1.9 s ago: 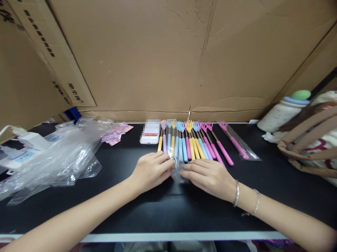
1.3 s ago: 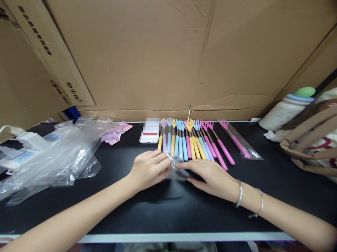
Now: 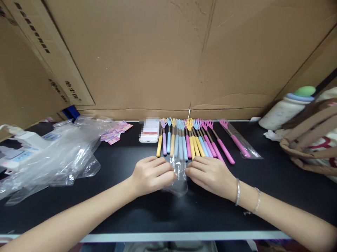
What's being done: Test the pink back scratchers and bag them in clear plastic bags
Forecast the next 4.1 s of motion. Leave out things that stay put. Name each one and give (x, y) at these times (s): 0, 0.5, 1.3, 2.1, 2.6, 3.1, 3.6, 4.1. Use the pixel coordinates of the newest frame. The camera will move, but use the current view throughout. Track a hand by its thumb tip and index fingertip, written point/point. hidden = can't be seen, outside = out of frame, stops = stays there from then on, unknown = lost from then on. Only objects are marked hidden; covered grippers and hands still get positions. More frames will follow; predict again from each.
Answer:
left hand: (174, 170)/(167, 178) (175, 173)/(167, 180) (173, 170)/(172, 173) (179, 173)/(174, 175) (179, 174)/(171, 178) (178, 171)/(170, 175) (178, 173)/(169, 178) (177, 171)/(177, 172)
right hand: (188, 172)/(188, 174) (189, 171)/(192, 174) (187, 174)/(188, 173) (189, 172)/(195, 176) (189, 174)/(194, 180) (187, 176)/(193, 183) (188, 175)/(193, 182) (187, 172)/(191, 179)

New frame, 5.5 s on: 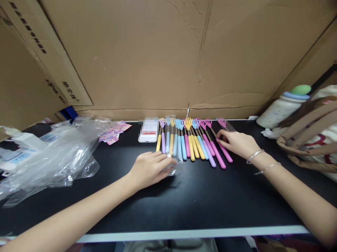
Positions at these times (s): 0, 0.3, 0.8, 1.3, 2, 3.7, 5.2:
pink back scratcher: (219, 141) (219, 141) (219, 142) (224, 137) (236, 136) (210, 200) hidden
left hand: (170, 165)/(172, 164) (170, 165)/(171, 164) (170, 165)/(171, 164) (168, 162)/(169, 161) (166, 160)/(168, 161) stops
right hand: (218, 139)/(220, 139) (217, 143)/(217, 140) (218, 143)/(217, 140) (224, 137)/(222, 135) (239, 137)/(230, 135) (236, 218)/(223, 208) unknown

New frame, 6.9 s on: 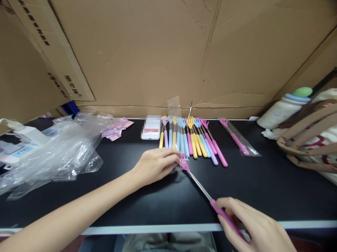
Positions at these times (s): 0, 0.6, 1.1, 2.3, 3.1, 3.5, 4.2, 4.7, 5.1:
pink back scratcher: (207, 196) (197, 180) (189, 173) (183, 163) (178, 143) stops
clear plastic bag: (177, 134) (177, 136) (175, 139) (178, 140) (177, 142) stops
right hand: (220, 215)/(216, 211) (207, 193)/(201, 189) (194, 183)/(189, 178) (194, 199)/(193, 202) (182, 165)/(181, 156) (183, 165)/(181, 160) (183, 164)/(183, 163) (186, 162)/(187, 166) (188, 161)/(188, 166)

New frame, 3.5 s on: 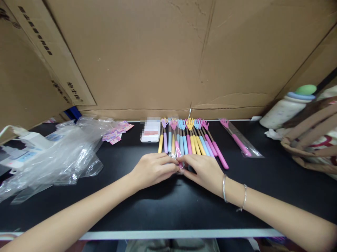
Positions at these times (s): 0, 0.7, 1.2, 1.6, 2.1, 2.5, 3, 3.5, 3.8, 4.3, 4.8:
left hand: (175, 169)/(177, 169) (174, 168)/(177, 166) (172, 166)/(173, 167) (172, 166)/(170, 169) (173, 166)/(169, 168) (172, 168)/(171, 170) (164, 169)/(170, 168) (171, 164)/(172, 157) (172, 165)/(173, 157) (172, 163)/(171, 155) (173, 161)/(169, 160)
right hand: (182, 168)/(180, 163) (182, 167)/(182, 166) (184, 165)/(185, 169) (186, 164)/(187, 169) (186, 166)/(190, 171) (186, 168)/(188, 172) (189, 164)/(183, 163) (181, 168)/(182, 162) (181, 168)/(183, 163) (181, 169)/(182, 162) (183, 167)/(183, 160)

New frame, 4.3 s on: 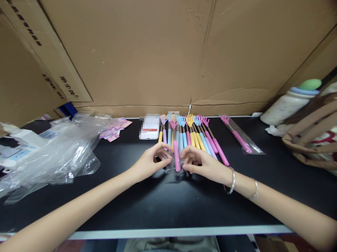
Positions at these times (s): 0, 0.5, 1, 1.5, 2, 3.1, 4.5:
left hand: (172, 161)/(171, 153) (173, 158)/(169, 157) (175, 160)/(178, 155) (176, 160)/(176, 148) (177, 166)/(174, 150) (169, 163)/(175, 156) (172, 162)/(172, 164)
right hand: (181, 167)/(183, 160) (184, 164)/(183, 158) (183, 163)/(183, 158) (184, 160)/(183, 152) (183, 164)/(182, 154) (187, 162)/(180, 160) (185, 163)/(186, 168)

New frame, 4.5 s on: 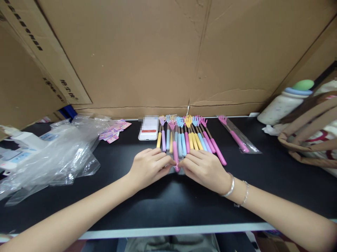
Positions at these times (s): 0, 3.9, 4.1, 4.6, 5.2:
left hand: (170, 162)/(170, 164) (166, 161)/(173, 162) (165, 162)/(173, 162) (164, 160)/(171, 159) (170, 157)/(170, 152)

